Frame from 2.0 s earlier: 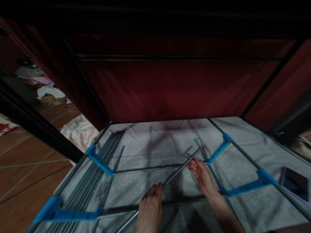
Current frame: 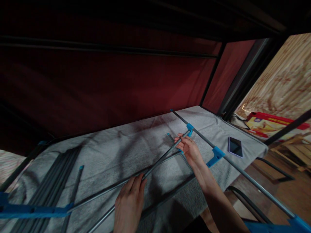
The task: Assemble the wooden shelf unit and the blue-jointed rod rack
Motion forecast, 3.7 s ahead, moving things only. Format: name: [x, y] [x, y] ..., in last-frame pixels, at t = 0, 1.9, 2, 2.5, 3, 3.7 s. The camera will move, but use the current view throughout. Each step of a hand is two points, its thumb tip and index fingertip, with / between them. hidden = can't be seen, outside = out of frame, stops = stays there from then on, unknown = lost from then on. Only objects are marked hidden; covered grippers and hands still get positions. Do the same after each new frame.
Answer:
grey metal rod: [148, 173] [138, 184] [138, 184] [136, 186] [131, 193] [138, 182]
left hand: [144, 182]/[144, 175] [142, 185]/[143, 178] [142, 185]/[143, 178] [139, 185]/[139, 178] [137, 186]/[138, 181] [146, 178]/[146, 171]
right hand: [181, 138]/[179, 136] [186, 142]/[190, 133] [186, 140]/[190, 131] [182, 148]/[182, 143] [182, 155]/[180, 152] [188, 141]/[191, 133]

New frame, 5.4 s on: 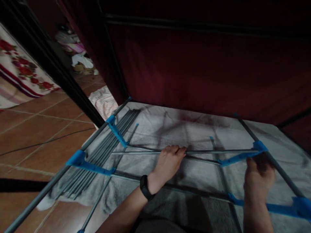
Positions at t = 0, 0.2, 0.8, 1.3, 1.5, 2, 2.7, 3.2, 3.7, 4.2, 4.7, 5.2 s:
grey metal rod: [175, 152] [174, 152] [172, 160] [176, 165] [175, 166] [175, 164] [175, 164] [173, 165] [173, 164] [174, 163] [165, 162] [170, 163]
left hand: [184, 156]/[186, 151] [184, 156]/[186, 152] [176, 165]/[180, 162] [164, 167]/[167, 165] [159, 165]/[162, 164] [157, 164]/[161, 163] [157, 163]/[162, 162] [157, 164]/[162, 162] [157, 164]/[162, 162] [154, 163]/[160, 161] [142, 161]/[148, 157] [141, 160]/[145, 156]

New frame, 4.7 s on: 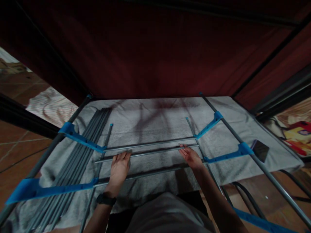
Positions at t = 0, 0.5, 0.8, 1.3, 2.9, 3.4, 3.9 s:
grey metal rod: [150, 153] [155, 152] [153, 152] [153, 152] [160, 152] stops
left hand: [126, 161]/[132, 154] [124, 160]/[129, 155] [120, 161]/[123, 156] [121, 159]/[117, 156] [124, 160]/[127, 156] [126, 160]/[131, 154] [127, 160]/[131, 154]
right hand: [184, 148]/[185, 147] [188, 145]/[190, 148] [187, 146]/[190, 147] [189, 144]/[192, 149] [194, 148]/[194, 149] [192, 149]/[194, 148] unknown

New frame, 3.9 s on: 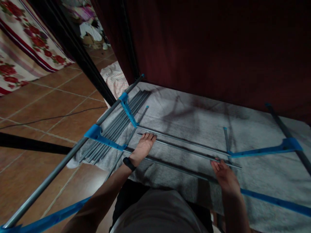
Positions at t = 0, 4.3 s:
grey metal rod: [184, 149] [176, 146]
left hand: [152, 141]/[155, 138] [143, 141]/[150, 137]

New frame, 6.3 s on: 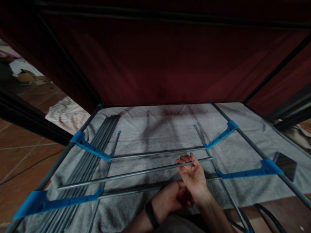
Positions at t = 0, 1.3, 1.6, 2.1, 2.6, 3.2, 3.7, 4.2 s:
grey metal rod: [142, 172] [157, 159] [155, 157] [159, 154] [161, 149] [162, 145] [160, 143] [156, 142]
left hand: [193, 185]/[192, 193] [136, 167]/[135, 164] [133, 168]/[135, 162] [136, 165]/[138, 159] [140, 159]/[140, 154] [141, 154]/[140, 150] [140, 152]/[139, 148] [138, 149]/[138, 145]
right hand: [190, 155]/[192, 160] [201, 149]/[202, 147] [204, 145]/[205, 143] [213, 137]/[215, 140] [216, 133]/[216, 132] [218, 131]/[218, 131] [217, 132]/[216, 130] [220, 138]/[220, 136]

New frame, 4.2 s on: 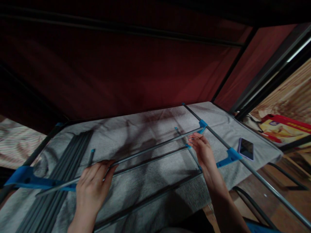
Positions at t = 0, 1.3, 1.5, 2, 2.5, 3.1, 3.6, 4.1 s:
grey metal rod: [136, 155] [139, 153] [139, 153] [138, 153] [138, 151] [139, 150] stops
left hand: [115, 168]/[114, 164] [112, 167]/[115, 161] [112, 167]/[115, 161] [113, 164]/[118, 159] [115, 162]/[120, 157] [115, 160]/[121, 155] stops
right hand: [195, 138]/[195, 136] [196, 140]/[201, 130] [196, 140]/[200, 131] [197, 139]/[205, 128] stops

